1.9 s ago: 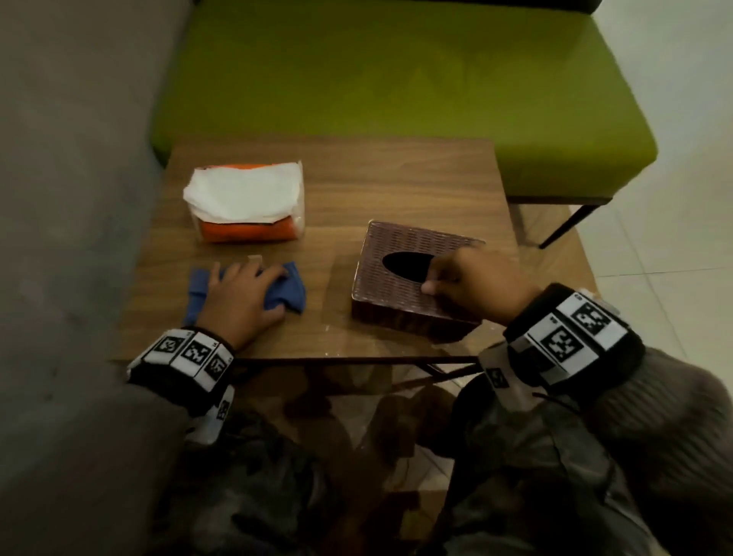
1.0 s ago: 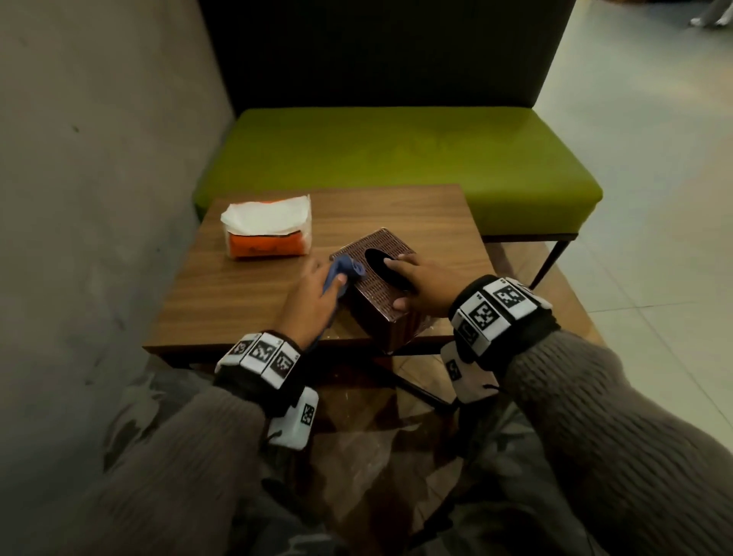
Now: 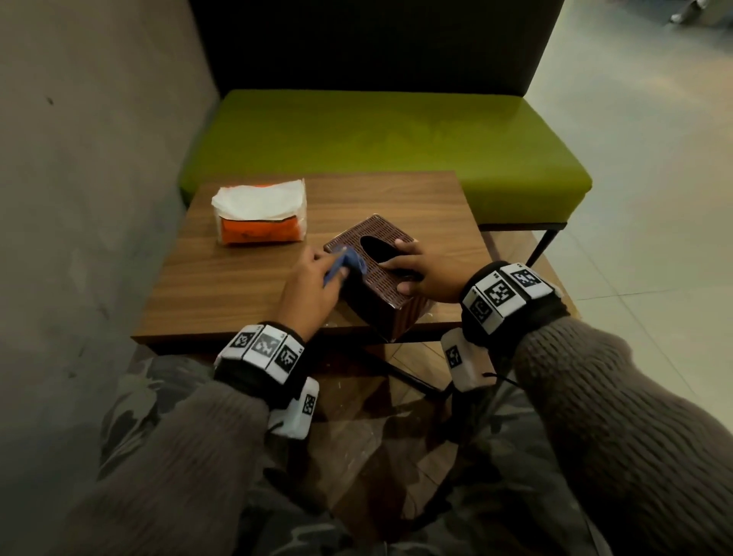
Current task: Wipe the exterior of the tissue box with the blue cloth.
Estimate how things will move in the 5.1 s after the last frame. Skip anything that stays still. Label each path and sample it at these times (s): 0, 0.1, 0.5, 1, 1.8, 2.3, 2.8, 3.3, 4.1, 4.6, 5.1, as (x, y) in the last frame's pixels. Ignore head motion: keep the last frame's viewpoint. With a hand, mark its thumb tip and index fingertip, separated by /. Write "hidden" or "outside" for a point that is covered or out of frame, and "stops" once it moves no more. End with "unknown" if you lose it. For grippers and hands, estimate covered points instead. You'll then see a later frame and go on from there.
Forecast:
brown woven tissue box: (379, 273) (377, 269) (375, 267) (376, 268) (381, 270) (382, 267) (394, 276) (395, 275) (391, 272) (387, 268) (385, 268)
blue cloth: (345, 265) (370, 289) (387, 309) (373, 299) (332, 250) (371, 300) (353, 284) (354, 291) (365, 299) (396, 316) (373, 301)
left hand: (345, 268)/(347, 255) (368, 297)/(375, 270) (381, 319)/(394, 288) (361, 307)/(381, 273) (333, 256)/(331, 254) (363, 307)/(380, 281) (345, 284)/(367, 272) (353, 302)/(354, 271) (363, 316)/(371, 280) (389, 333)/(408, 294) (367, 308)/(381, 275)
right hand: (399, 286)/(382, 260) (398, 287)/(381, 259) (397, 286)/(381, 260) (396, 286)/(381, 261) (394, 285)/(379, 260) (398, 291)/(386, 268) (405, 295)/(399, 285) (391, 290)/(392, 280) (392, 274)/(372, 244) (387, 277)/(369, 244) (382, 278)/(369, 244)

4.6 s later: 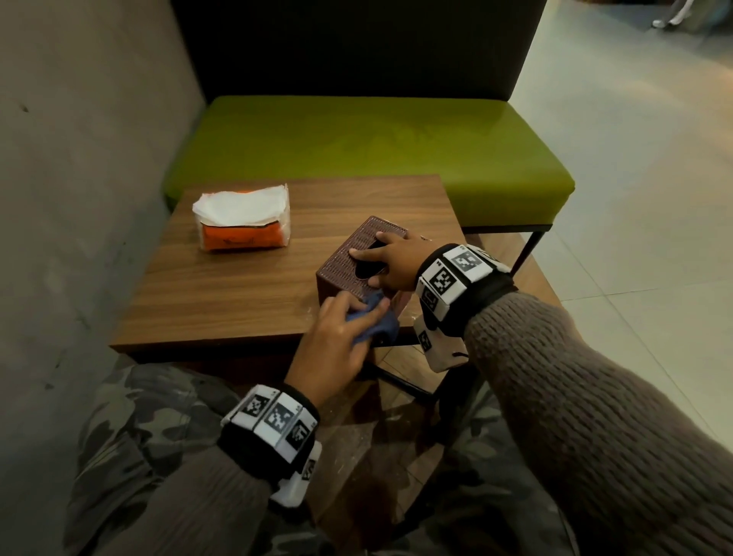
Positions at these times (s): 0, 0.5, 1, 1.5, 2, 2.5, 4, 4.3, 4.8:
brown woven tissue box: (368, 273) (366, 272) (368, 289) (359, 281) (360, 281) (360, 281) (358, 281) (361, 284) (361, 287)
blue cloth: (376, 320) (353, 306) (312, 268) (309, 282) (308, 277) (339, 292) (336, 278) (337, 274) (330, 269)
left hand: (369, 337)/(387, 298) (347, 313)/(361, 280) (308, 272)/(320, 257) (305, 293)/(313, 271) (302, 288)/(309, 269) (339, 306)/(347, 272) (339, 287)/(339, 267) (335, 281)/(334, 262) (332, 271)/(335, 251)
right hand: (368, 282)/(350, 249) (363, 282)/(351, 249) (364, 296)/(359, 252) (360, 288)/(370, 253) (365, 287)/(372, 251) (367, 287)/(367, 249) (364, 281)/(368, 255) (369, 296)/(373, 266) (367, 301)/(354, 258)

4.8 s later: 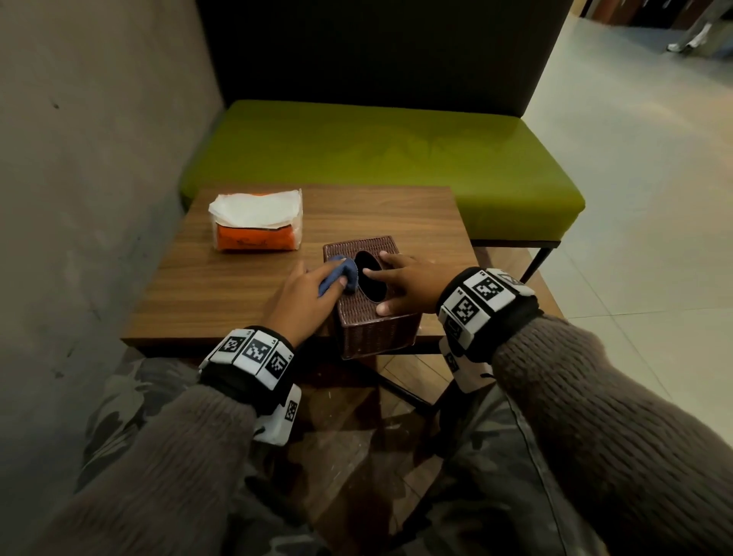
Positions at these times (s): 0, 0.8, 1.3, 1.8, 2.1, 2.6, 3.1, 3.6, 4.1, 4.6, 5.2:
brown woven tissue box: (370, 295) (369, 287) (370, 287) (365, 286) (362, 285) (366, 286) (361, 282) (359, 286) (368, 283) (349, 274) (359, 285)
blue cloth: (340, 275) (306, 290) (322, 298) (335, 305) (353, 314) (321, 296) (358, 319) (322, 328) (334, 292) (341, 307) (353, 271)
left hand: (343, 277)/(346, 257) (309, 277)/(285, 273) (330, 296)/(326, 267) (337, 305)/(342, 284) (355, 324)/(363, 300) (330, 289)/(333, 273) (361, 328)/(368, 303) (327, 335)/(335, 314) (355, 305)/(343, 273) (352, 301)/(337, 292) (360, 270)/(358, 228)
right hand: (375, 308)/(364, 265) (363, 293)/(380, 241) (357, 295)/(355, 252) (357, 293)/(354, 254) (362, 283)/(354, 254) (361, 283)/(354, 253) (360, 283)/(354, 252) (361, 285)/(352, 255) (337, 331)/(383, 263) (331, 331)/(409, 271) (338, 336)/(401, 275)

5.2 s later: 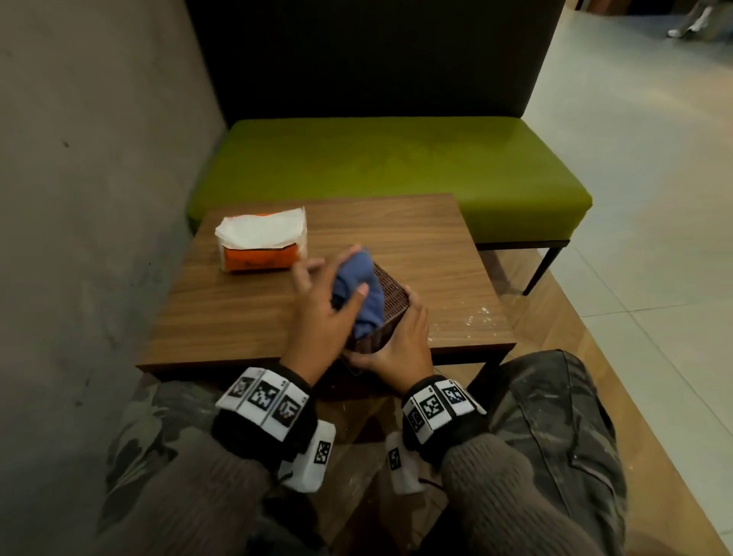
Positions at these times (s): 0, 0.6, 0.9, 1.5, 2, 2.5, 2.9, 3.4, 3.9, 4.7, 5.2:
brown woven tissue box: (366, 302) (348, 295) (351, 300) (348, 294) (350, 302) (362, 302) (357, 307) (359, 313) (365, 297) stops
blue cloth: (359, 291) (374, 329) (347, 308) (357, 327) (312, 288) (333, 310) (327, 286) (311, 307) (362, 331) (327, 298) (318, 295)
left hand: (365, 289)/(361, 248) (375, 339)/(383, 294) (347, 320)/(361, 280) (364, 333)/(367, 298) (320, 291)/(319, 268) (336, 314)/(336, 282) (334, 288)/(336, 265) (324, 308)/(321, 283) (362, 336)/(359, 304) (325, 307)/(326, 271) (326, 299)/(325, 278)
right hand: (347, 354)/(407, 288) (355, 356)/(403, 286) (351, 357)/(402, 285) (350, 349)/(403, 283) (352, 358)/(400, 283) (335, 332)/(380, 264) (350, 336)/(372, 262) (361, 344)/(368, 261) (344, 346)/(385, 286) (343, 344)/(378, 282) (349, 346)/(373, 280)

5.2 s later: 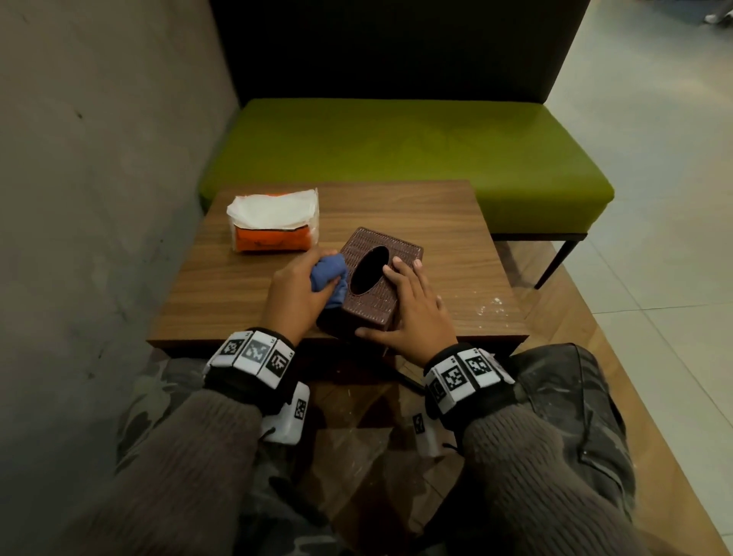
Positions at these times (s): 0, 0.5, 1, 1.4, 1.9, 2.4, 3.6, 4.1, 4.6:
brown woven tissue box: (372, 281) (364, 278) (372, 282) (366, 284) (367, 283) (356, 271) (372, 284) (355, 292) (364, 279)
blue cloth: (330, 277) (385, 320) (348, 275) (327, 259) (322, 264) (429, 283) (361, 277) (328, 275) (351, 275)
left hand: (338, 281)/(337, 261) (380, 328)/(386, 291) (349, 286)/(354, 252) (327, 266)/(329, 238) (332, 273)/(325, 240) (425, 299)/(443, 260) (370, 283)/(369, 266) (338, 289)/(347, 271) (358, 275)/(344, 263)
right hand: (359, 330)/(386, 264) (357, 320)/(425, 272) (365, 336)/(420, 265) (364, 338)/(417, 262) (368, 333)/(423, 259) (369, 330)/(411, 271) (367, 332)/(412, 269) (370, 334)/(397, 265) (333, 323)/(398, 262)

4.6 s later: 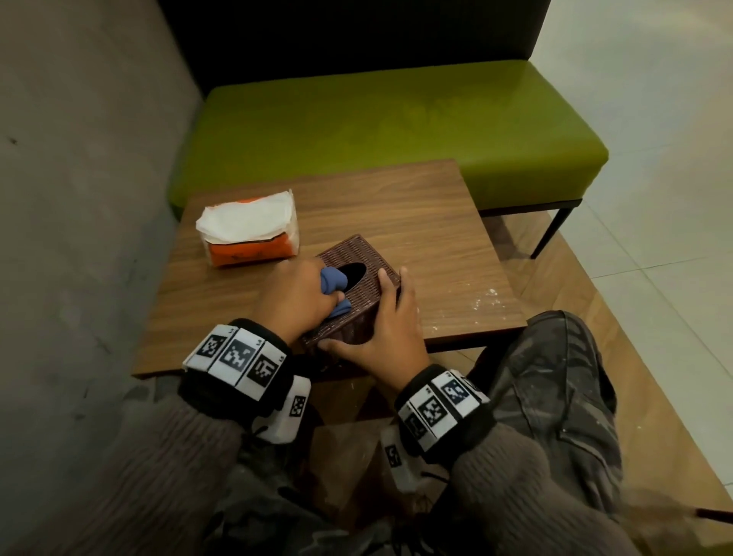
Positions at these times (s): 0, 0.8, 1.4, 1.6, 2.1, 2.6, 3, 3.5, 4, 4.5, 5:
brown woven tissue box: (348, 292) (334, 299) (334, 309) (326, 295) (329, 313) (332, 315) (329, 307) (334, 307) (334, 301) (357, 283) (347, 262)
blue cloth: (334, 288) (326, 298) (327, 299) (340, 293) (332, 301) (326, 302) (321, 297) (297, 299) (297, 306) (280, 386) (345, 365)
left hand: (342, 288)/(326, 275) (332, 313)/(333, 292) (343, 313)/(337, 296) (349, 301)/(334, 289) (336, 320)/(340, 299) (331, 319)/(338, 301) (331, 307)/(327, 290) (296, 312)/(321, 296) (303, 306)/(296, 293) (283, 338)/(270, 374) (375, 308)/(278, 250)
right hand: (320, 344)/(384, 269) (350, 355)/(359, 252) (376, 306)/(358, 268) (322, 359)/(361, 269) (340, 357)/(360, 262) (348, 358)/(357, 261) (349, 333)/(366, 255) (347, 341)/(349, 288) (340, 333)/(349, 279) (352, 314)/(382, 280) (354, 327)/(379, 301)

